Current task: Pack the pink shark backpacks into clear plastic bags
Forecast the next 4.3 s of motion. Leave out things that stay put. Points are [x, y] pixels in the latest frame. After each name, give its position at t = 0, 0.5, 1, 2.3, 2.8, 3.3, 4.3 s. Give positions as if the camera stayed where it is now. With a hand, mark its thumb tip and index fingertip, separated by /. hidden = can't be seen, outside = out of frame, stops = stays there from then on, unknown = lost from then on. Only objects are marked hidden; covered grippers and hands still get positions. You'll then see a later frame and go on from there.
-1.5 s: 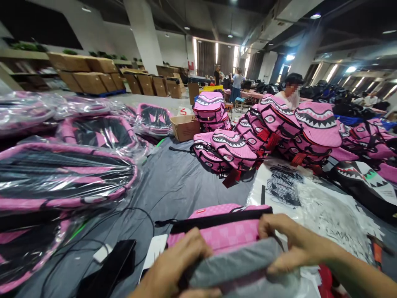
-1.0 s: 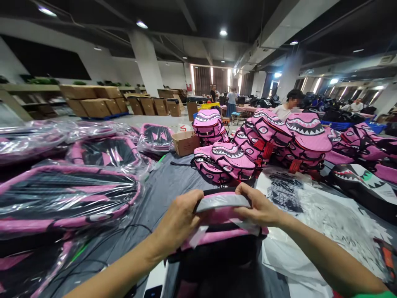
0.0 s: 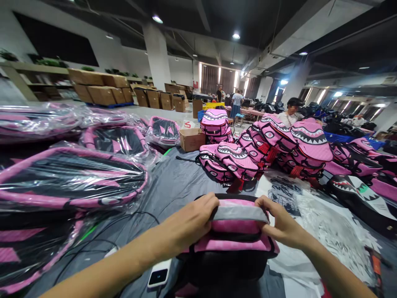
pink shark backpack: [227, 247] [230, 269] [232, 266] [239, 251] [229, 251] [226, 242] [226, 233]
white tissue wrapping sheet: [239, 214] [243, 244] [242, 283] [242, 267] [237, 278] [234, 254] [234, 219]
left hand: [205, 216]/[215, 218] [205, 251]/[215, 249] [217, 268]/[219, 236] [211, 263]/[203, 260] [213, 269]/[211, 282] unknown
right hand: [262, 224]/[256, 215] [264, 251]/[263, 247] [265, 272]/[254, 255] [254, 262]/[250, 257] outside/[280, 285] [274, 266]/[269, 270] [239, 228]/[242, 206]

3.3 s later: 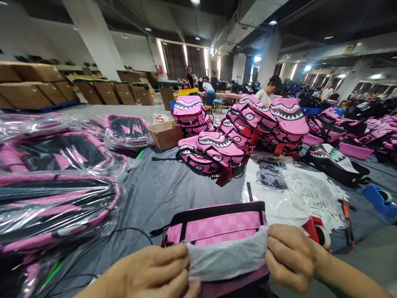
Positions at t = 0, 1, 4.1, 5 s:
pink shark backpack: [217, 247] [219, 237] [221, 231] [218, 243]
white tissue wrapping sheet: [227, 257] [226, 217] [216, 194] [231, 200]
right hand: [270, 258]/[266, 261] [228, 230]/[228, 204] [290, 200]/[284, 211] [243, 198]/[243, 205]

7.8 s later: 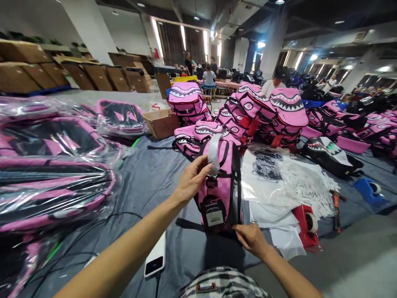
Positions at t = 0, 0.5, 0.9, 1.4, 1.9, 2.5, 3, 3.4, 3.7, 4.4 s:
pink shark backpack: [220, 186] [211, 181] stops
white tissue wrapping sheet: [214, 154] [206, 156] stops
white tissue wrapping sheet: [290, 243] [290, 238] [296, 243] [267, 241] [203, 260] [175, 276] [186, 252] [186, 236] [184, 224] [192, 223]
right hand: [237, 230]/[230, 228] [280, 247]/[285, 259] [300, 249]/[296, 258] [270, 246]/[273, 249] [236, 231]/[234, 235] [212, 212]/[212, 216] [219, 180]/[219, 185] [218, 179]/[221, 185] [218, 180]/[220, 183] [215, 174]/[225, 182]

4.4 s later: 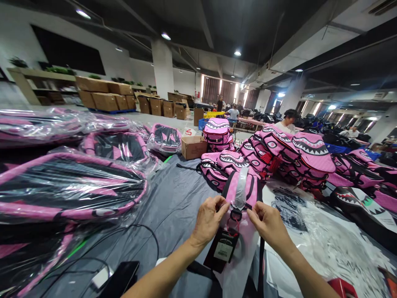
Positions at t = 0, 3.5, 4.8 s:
pink shark backpack: [240, 211] [251, 205] hidden
white tissue wrapping sheet: [239, 257] [244, 227] hidden
left hand: [229, 203]/[227, 207] [253, 209]/[248, 218] unknown
right hand: [247, 208]/[255, 219] [260, 212]/[251, 217] outside

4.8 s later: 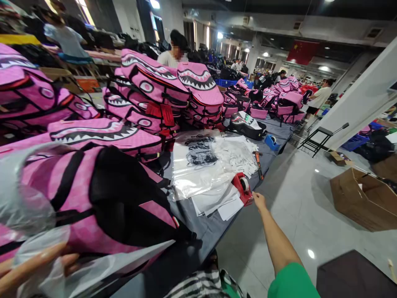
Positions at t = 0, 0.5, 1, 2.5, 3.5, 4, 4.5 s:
pink shark backpack: hidden hidden [94, 216] [70, 240] [56, 248] [117, 221] [129, 224]
white tissue wrapping sheet: hidden hidden [111, 250] [134, 251] [121, 256] [127, 246] [195, 205]
right hand: [251, 192]/[252, 195] [254, 194]/[255, 199] [218, 195]/[220, 207] [87, 242]/[81, 240] [131, 297]/outside outside [200, 180]/[201, 179]

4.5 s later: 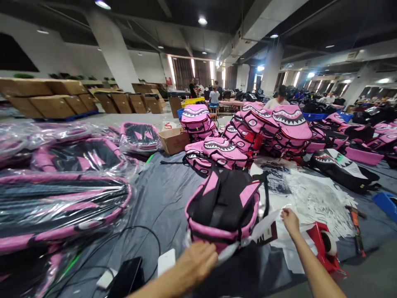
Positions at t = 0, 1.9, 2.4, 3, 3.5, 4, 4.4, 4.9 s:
pink shark backpack: [223, 211] hidden [222, 197] [226, 201] [222, 179] [215, 179] [218, 178] [215, 204]

